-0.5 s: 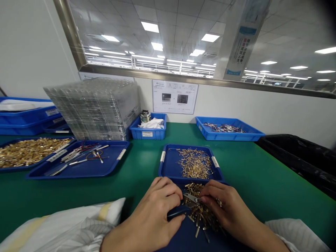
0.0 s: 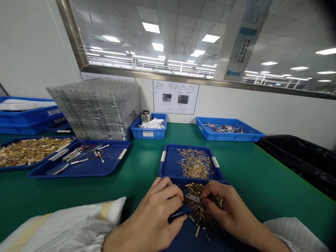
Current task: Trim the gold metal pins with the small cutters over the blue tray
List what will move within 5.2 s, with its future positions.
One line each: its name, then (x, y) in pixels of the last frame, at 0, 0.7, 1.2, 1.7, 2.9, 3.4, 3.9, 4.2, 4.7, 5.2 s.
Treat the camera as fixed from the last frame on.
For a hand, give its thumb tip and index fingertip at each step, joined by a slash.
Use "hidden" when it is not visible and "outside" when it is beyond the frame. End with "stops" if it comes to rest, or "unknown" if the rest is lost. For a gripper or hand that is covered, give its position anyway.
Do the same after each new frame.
small cutters with dark blue handles: (184, 205) (187, 210) (186, 205) (182, 198) (187, 203) (188, 209) (188, 212) (185, 202) (181, 197) (185, 207)
left hand: (185, 212)/(181, 216) (186, 218)/(183, 222) (187, 213)/(183, 215) (181, 205)/(179, 208) (187, 212)/(184, 216) (188, 222)/(182, 223) (188, 222)/(183, 224) (185, 210)/(181, 213) (181, 206)/(178, 208) (185, 215)/(182, 218)
right hand: (207, 200)/(205, 206) (210, 208)/(207, 213) (212, 190)/(209, 190) (207, 195)/(203, 202) (208, 197)/(210, 205) (211, 207)/(209, 211) (210, 212)/(209, 218) (215, 184)/(210, 181) (206, 198)/(202, 205) (207, 201)/(203, 209)

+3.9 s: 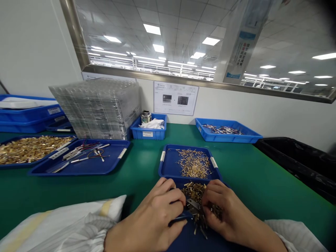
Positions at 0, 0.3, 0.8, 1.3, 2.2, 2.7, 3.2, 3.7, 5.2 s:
small cutters with dark blue handles: (186, 209) (184, 200) (179, 196) (183, 204) (186, 205) (182, 200) (179, 195) (178, 191) (184, 207)
left hand: (186, 220)/(182, 221) (184, 208)/(180, 210) (180, 204)/(176, 206) (183, 213)/(180, 215) (187, 217)/(182, 217) (186, 226)/(183, 223) (182, 207)/(176, 206) (177, 198)/(174, 203) (183, 215)/(178, 219)
right hand: (208, 210)/(207, 216) (213, 183)/(208, 181) (204, 196)/(200, 203) (205, 200)/(201, 207) (207, 199)/(211, 205) unknown

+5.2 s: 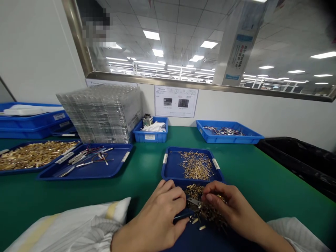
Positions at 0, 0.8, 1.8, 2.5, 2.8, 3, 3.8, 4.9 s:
small cutters with dark blue handles: (187, 208) (187, 206) (189, 200) (190, 210) (189, 205) (185, 198) (188, 207) (190, 204)
left hand: (187, 216)/(182, 220) (187, 216)/(182, 218) (191, 210)/(188, 212) (190, 222)/(186, 223) (189, 213)/(184, 217) (185, 205)/(182, 208) (187, 217)/(182, 220) (190, 215)/(187, 218)
right hand: (207, 194)/(205, 202) (207, 198)/(200, 202) (209, 194)/(213, 203) (209, 210)/(211, 216) (214, 187)/(211, 187) (211, 199)/(208, 198) (208, 201)/(207, 211) (211, 200)/(214, 207)

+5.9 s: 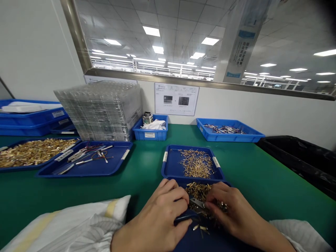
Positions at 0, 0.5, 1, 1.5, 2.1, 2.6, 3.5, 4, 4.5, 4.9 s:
small cutters with dark blue handles: (190, 208) (184, 195) (187, 203) (187, 202) (188, 203) (190, 201) (183, 194) (182, 193) (187, 202) (188, 201)
left hand: (190, 217)/(185, 219) (183, 202)/(180, 204) (188, 214)/(182, 217) (186, 211)/(182, 213) (189, 213)/(184, 216) (190, 209)/(187, 213) (184, 201)/(182, 203) (182, 203)/(181, 204) (188, 212)/(183, 214) (189, 211)/(185, 215)
right hand: (211, 201)/(211, 207) (209, 200)/(205, 204) (209, 198)/(203, 207) (209, 199)/(203, 199) (209, 200)/(205, 208) (212, 194)/(215, 204) (211, 185)/(207, 185) (207, 192)/(203, 199) (206, 195)/(200, 202) (210, 197)/(209, 205)

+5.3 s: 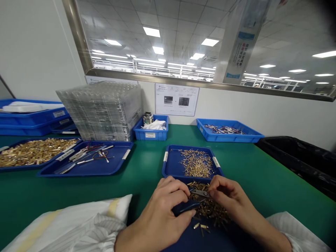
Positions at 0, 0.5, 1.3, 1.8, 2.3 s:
small cutters with dark blue handles: (191, 198) (192, 207) (186, 196) (184, 193) (186, 199)
left hand: (191, 207)/(188, 212) (192, 217)/(187, 220) (185, 203)/(185, 205) (183, 201)/(183, 200) (187, 209)/(182, 211)
right hand: (211, 191)/(215, 200) (212, 205)/(211, 212) (207, 190)/(203, 195) (205, 195)/(202, 200) (212, 196)/(200, 197)

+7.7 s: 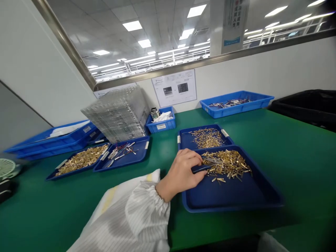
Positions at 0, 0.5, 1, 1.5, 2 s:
small cutters with dark blue handles: (205, 165) (204, 165) (194, 156) stops
left hand: (205, 171)/(201, 171) (204, 172)/(200, 171) (196, 161)/(193, 161) (194, 161)/(192, 162) (195, 162)/(194, 164)

